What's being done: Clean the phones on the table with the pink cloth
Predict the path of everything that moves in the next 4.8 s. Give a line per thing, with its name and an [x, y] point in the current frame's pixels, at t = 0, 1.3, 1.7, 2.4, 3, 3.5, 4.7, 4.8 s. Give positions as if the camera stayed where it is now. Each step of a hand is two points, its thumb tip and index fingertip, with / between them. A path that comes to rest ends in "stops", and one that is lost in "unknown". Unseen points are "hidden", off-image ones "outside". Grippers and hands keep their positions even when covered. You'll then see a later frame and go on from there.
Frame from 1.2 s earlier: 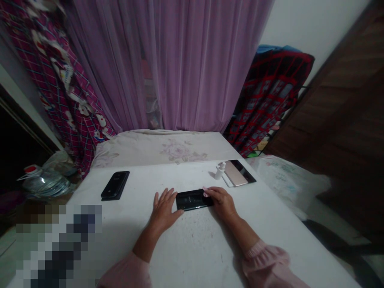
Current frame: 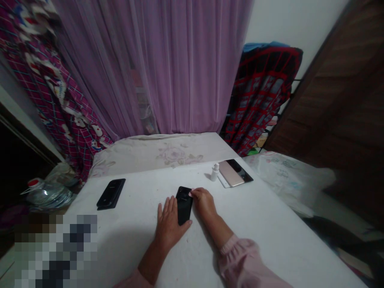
left hand: [186, 220]/[176, 199] [183, 214]/[180, 195] [183, 213]/[180, 195] [183, 215]/[182, 196] stops
right hand: [192, 193]/[188, 194] [195, 197]/[192, 196] [188, 189]/[186, 188] [194, 192]/[189, 190] [214, 196]/[211, 194] [236, 185]/[235, 185] [234, 181]/[232, 186] [233, 182]/[232, 188]

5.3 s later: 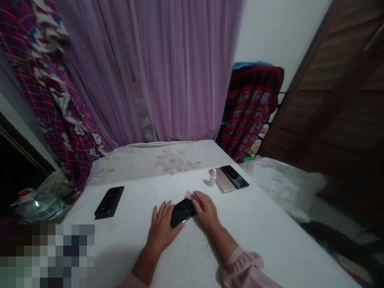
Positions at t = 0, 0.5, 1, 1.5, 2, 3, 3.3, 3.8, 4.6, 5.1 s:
black smartphone: [182, 212] [182, 213] [181, 214] [180, 215] [184, 213] [184, 212] [183, 212] [183, 212] [180, 212] [175, 215]
small pink cloth: [190, 195] [187, 195] [181, 201] [178, 203] [192, 197] [199, 206] [192, 197] [192, 196] [193, 195] [176, 203]
left hand: [179, 222]/[175, 206] [180, 222]/[175, 205] [180, 222]/[175, 205] [181, 222]/[176, 204] [182, 223]/[176, 205] [181, 223]/[177, 205] [181, 223]/[177, 205] [176, 230]/[169, 209] [166, 222]/[168, 205] [165, 220]/[168, 205]
right hand: [194, 200]/[192, 193] [188, 197]/[184, 196] [182, 199]/[179, 202] [180, 201]/[176, 205] [197, 200]/[189, 198] [205, 215]/[196, 207] [196, 201]/[190, 198] unknown

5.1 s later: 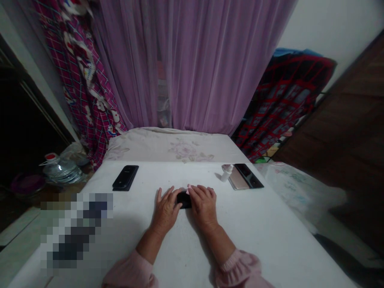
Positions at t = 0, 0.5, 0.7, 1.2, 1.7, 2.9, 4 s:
black smartphone: [187, 200] [195, 198] [191, 199] [194, 199] [196, 198] [199, 193] [197, 191]
small pink cloth: [189, 190] [207, 188] [187, 190] [211, 188] [212, 189] [202, 181] [207, 178]
right hand: [192, 195]/[188, 188] [209, 194]/[204, 187] [191, 197]/[187, 190] [215, 195]/[210, 187] [215, 193]/[213, 187] [206, 184]/[200, 178] [210, 184]/[207, 177]

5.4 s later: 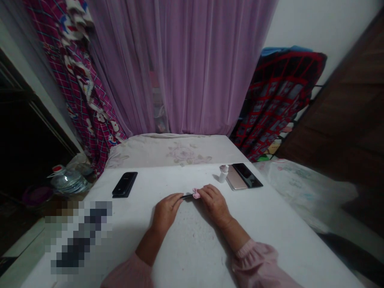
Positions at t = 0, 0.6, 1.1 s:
black smartphone: [188, 197] [193, 187] [192, 189]
small pink cloth: [196, 194] [204, 180] [198, 184]
left hand: [182, 199]/[185, 195] [181, 191]/[185, 188] [182, 193]/[186, 190]
right hand: [200, 196]/[195, 190] [205, 183]/[202, 178] [202, 186]/[198, 181]

